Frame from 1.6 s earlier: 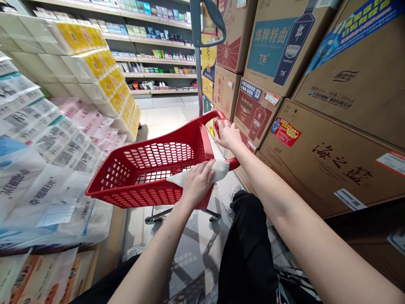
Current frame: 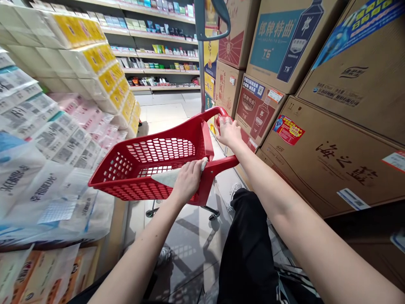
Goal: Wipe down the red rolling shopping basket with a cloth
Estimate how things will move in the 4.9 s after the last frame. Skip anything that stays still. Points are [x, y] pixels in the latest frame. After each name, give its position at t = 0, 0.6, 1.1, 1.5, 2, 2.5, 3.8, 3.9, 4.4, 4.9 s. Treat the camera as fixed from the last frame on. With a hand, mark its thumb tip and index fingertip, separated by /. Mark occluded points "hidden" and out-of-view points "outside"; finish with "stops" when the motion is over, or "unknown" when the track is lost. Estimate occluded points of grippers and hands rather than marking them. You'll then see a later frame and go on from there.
red rolling shopping basket: [167, 162] [169, 163] [167, 163] [168, 164] [170, 163] [173, 163] [174, 160] [174, 160] [175, 159] [171, 161]
pale gray cleaning cloth: [173, 176] [152, 181] [168, 179] [134, 187] [143, 183] [166, 181] [168, 181] [172, 178] [133, 190] [157, 186]
left hand: [201, 171]/[205, 160] [183, 175]/[184, 168] [200, 172]/[201, 167] [170, 180]/[174, 174] [177, 176]/[180, 175] [197, 173]/[198, 172] [182, 177]/[182, 174] [187, 174]/[188, 173] [132, 190]/[133, 188] [179, 178]/[182, 175]
right hand: [218, 135]/[221, 118] [218, 135]/[222, 118] [219, 135]/[222, 118] [222, 135]/[223, 118] [210, 144]/[210, 138] [208, 148]/[212, 147] [213, 148]/[214, 143] stops

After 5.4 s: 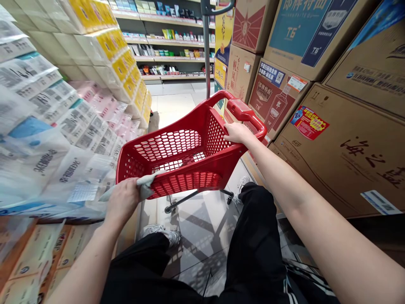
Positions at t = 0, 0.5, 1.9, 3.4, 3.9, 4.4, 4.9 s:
red rolling shopping basket: [186, 152] [186, 151] [189, 151] [188, 144] [190, 143] [196, 142] [198, 144]
pale gray cleaning cloth: [142, 186] [153, 183] [171, 190] [164, 174] [151, 168] [162, 157] [180, 159]
left hand: [142, 186]/[142, 182] [174, 177]/[177, 173] [168, 192]/[167, 191] [188, 167]/[187, 156] [180, 161]/[176, 159] [179, 154]/[182, 146] [181, 158]/[182, 149]
right hand: [225, 137]/[227, 132] [227, 136]/[227, 131] [216, 141]/[221, 144] [213, 140]/[217, 144] [207, 154]/[211, 151] [207, 149]/[216, 147] [206, 152]/[216, 151]

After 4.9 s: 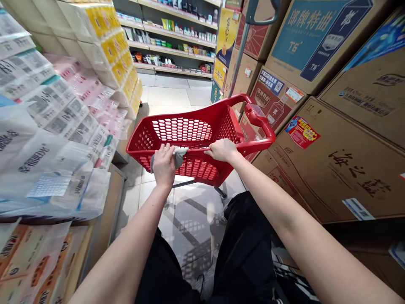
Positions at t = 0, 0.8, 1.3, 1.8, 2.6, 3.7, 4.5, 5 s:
red rolling shopping basket: [196, 142] [203, 144] [205, 143] [205, 142] [204, 143] [202, 139] [201, 138] [200, 134]
pale gray cleaning cloth: [175, 156] [196, 173] [203, 175] [208, 178] [206, 184] [213, 180] [211, 176] [203, 172]
left hand: [177, 155]/[179, 146] [198, 170]/[199, 169] [196, 165]/[192, 166] [207, 173]/[203, 175] [206, 181]/[203, 180] [211, 178]/[212, 179] [209, 176]/[211, 173] [202, 171]/[203, 171]
right hand: [204, 151]/[214, 151] [214, 157]/[208, 149] [213, 160]/[207, 150] [213, 157]/[207, 148] [223, 182]/[218, 174] [219, 173]/[218, 169] [218, 172]/[217, 168] [217, 165]/[216, 163]

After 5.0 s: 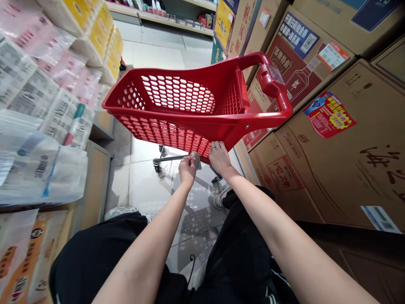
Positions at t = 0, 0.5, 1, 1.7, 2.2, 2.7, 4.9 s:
pale gray cleaning cloth: [195, 160] [198, 156] [201, 156] [199, 158] [199, 170] [200, 160] [197, 166]
left hand: [193, 159]/[195, 158] [198, 156]/[199, 153] [201, 156]/[203, 155] [207, 162]/[209, 159] [201, 168]/[202, 170] [202, 159]/[204, 158] [203, 167]/[203, 166]

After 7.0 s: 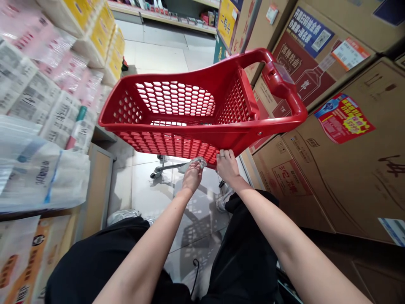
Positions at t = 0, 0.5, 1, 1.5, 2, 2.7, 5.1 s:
left hand: [202, 170]/[204, 168] [202, 166]/[205, 163] [202, 162]/[204, 159] [194, 166]/[196, 159] [197, 165]/[200, 160] [196, 160]/[198, 153] [198, 169]/[199, 166]

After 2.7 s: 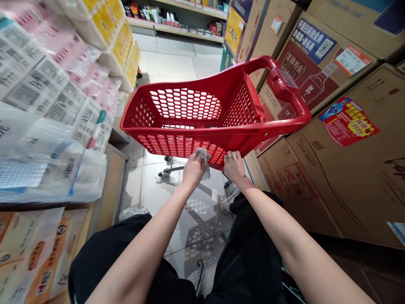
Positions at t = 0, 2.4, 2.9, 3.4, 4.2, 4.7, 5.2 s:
pale gray cleaning cloth: [204, 160] [200, 164] [193, 160] [195, 165] [164, 153] [163, 143] [164, 144]
left hand: [204, 160]/[206, 154] [204, 169]/[206, 166] [194, 161]/[195, 161] [199, 168]/[201, 165] [166, 153]/[166, 148] [168, 149]/[171, 144] [171, 151]/[176, 146]

